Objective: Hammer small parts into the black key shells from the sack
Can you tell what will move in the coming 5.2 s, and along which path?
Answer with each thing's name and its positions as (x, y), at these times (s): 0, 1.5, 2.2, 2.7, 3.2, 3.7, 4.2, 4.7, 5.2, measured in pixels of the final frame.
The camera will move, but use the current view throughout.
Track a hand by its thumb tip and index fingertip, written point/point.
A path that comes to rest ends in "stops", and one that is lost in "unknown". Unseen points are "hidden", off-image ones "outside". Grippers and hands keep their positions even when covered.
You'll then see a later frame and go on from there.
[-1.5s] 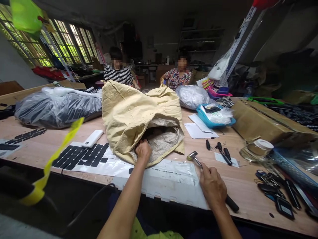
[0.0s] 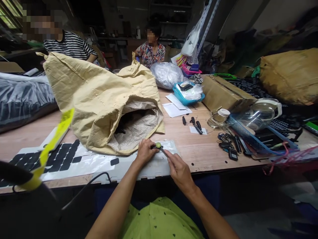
small hammer with black handle: (168, 156) (183, 150) (183, 150) (182, 149) (181, 150) (168, 155) (173, 153) (183, 148) (184, 149)
black key shell: hidden hidden hidden (144, 140) (155, 148) (154, 147) (156, 147) (163, 204) hidden
left hand: (157, 150)/(158, 148) (169, 191)/(166, 186) (124, 132)/(124, 129) (145, 141)/(145, 140) (155, 150)/(156, 147) (156, 150)/(157, 149) (156, 149)/(156, 148) (163, 207)/(162, 207) (165, 199)/(161, 197)
right hand: (170, 159)/(163, 149) (179, 147)/(175, 141) (179, 147)/(176, 141) (179, 147)/(175, 141) (179, 146)/(174, 140) (169, 157)/(162, 149) (175, 153)/(168, 147) (180, 145)/(176, 140) (180, 146)/(176, 140)

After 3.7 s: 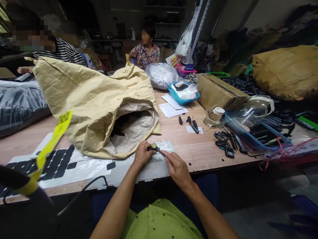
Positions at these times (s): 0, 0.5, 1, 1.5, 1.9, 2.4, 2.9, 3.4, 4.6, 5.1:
small hammer with black handle: (165, 156) (170, 154) (180, 148) (182, 149) (181, 150) (181, 148) (181, 148) (166, 154) (183, 149) (182, 150)
black key shell: (152, 149) (153, 149) (162, 206) hidden hidden hidden hidden hidden hidden hidden
black key shell: hidden hidden hidden hidden hidden (146, 142) (153, 148) (152, 147) (159, 151) hidden
left hand: (153, 151)/(154, 150) (153, 151)/(153, 149) (162, 209)/(161, 209) (164, 201)/(160, 199) (124, 136)/(124, 132) (145, 143)/(145, 143) (150, 150)/(150, 148) (152, 149)/(153, 147) (158, 155)/(159, 153) (159, 192)/(165, 185)
right hand: (166, 158)/(159, 150) (172, 154)/(165, 147) (178, 145)/(173, 141) (178, 146)/(174, 140) (178, 145)/(174, 140) (177, 145)/(174, 140) (177, 145)/(174, 140) (166, 155)/(160, 149) (179, 145)/(175, 140) (179, 146)/(175, 141)

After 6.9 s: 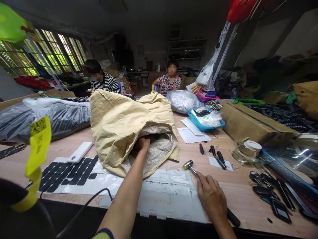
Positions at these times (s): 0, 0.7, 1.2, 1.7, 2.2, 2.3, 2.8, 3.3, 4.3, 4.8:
small hammer with black handle: (207, 189) (203, 182) (186, 192) (188, 192) (203, 183) (202, 182) (202, 182) (202, 182) (203, 184) (203, 185)
black key shell: hidden (168, 173) (167, 177) (167, 176) (167, 177) (167, 175) outside hidden hidden hidden
left hand: (150, 139)/(148, 141) (165, 177)/(168, 174) (168, 178)/(170, 175) (168, 178)/(170, 176) (167, 178)/(169, 176) (167, 178)/(168, 176) outside unknown
right hand: (200, 180)/(196, 172) (200, 178)/(195, 171) (186, 193)/(179, 180) (188, 194)/(179, 180) (199, 177)/(192, 169) (199, 177)/(192, 169) (197, 177)/(192, 169) (198, 178)/(194, 170) stops

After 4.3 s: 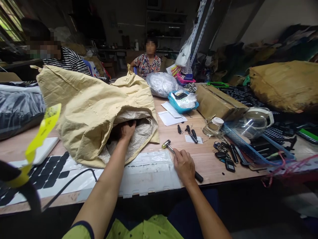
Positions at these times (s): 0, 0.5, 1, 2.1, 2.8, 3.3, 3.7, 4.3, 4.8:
black key shell: hidden hidden hidden hidden hidden hidden hidden (140, 143) (151, 158)

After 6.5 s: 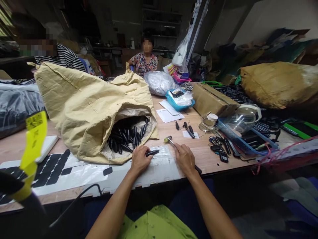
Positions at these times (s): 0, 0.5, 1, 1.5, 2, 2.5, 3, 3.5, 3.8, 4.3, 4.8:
small hammer with black handle: (180, 152) (179, 152) (179, 152) (180, 152) (179, 152) (179, 152) (178, 151) (166, 160) (165, 160) (167, 159) (179, 151)
black key shell: (153, 153) (182, 206) hidden hidden hidden hidden hidden hidden hidden hidden hidden
left hand: (150, 155)/(150, 153) (171, 199)/(174, 194) unknown
right hand: (177, 148)/(173, 143) (176, 148)/(172, 143) (176, 149)/(173, 144) (176, 149)/(173, 144) (175, 149)/(173, 144) (175, 149)/(173, 144) (176, 150)/(172, 144) (165, 161)/(158, 153) (163, 160)/(157, 153) (166, 161)/(159, 153) (176, 148)/(173, 143)

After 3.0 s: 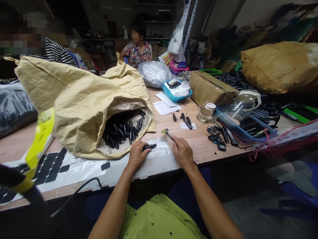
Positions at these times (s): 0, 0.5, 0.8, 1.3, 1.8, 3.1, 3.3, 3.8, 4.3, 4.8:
small hammer with black handle: (175, 143) (163, 152) (162, 152) (164, 152) (177, 143) stops
black key shell: (150, 147) (149, 146) (149, 146) (150, 147) (151, 147) (151, 153) (163, 175) (158, 165) (154, 154) (150, 150)
left hand: (148, 148)/(149, 146) (149, 149)/(150, 146) (149, 149)/(150, 147) (150, 150)/(151, 146) (150, 149)/(151, 147) (152, 156)/(155, 154) (158, 171)/(163, 173) (156, 166)/(162, 165) (153, 157)/(154, 154) (149, 150)/(149, 150)
right hand: (174, 142)/(169, 136) (163, 153)/(156, 147) (161, 153)/(154, 146) (164, 153)/(157, 146) (174, 140)/(171, 135) stops

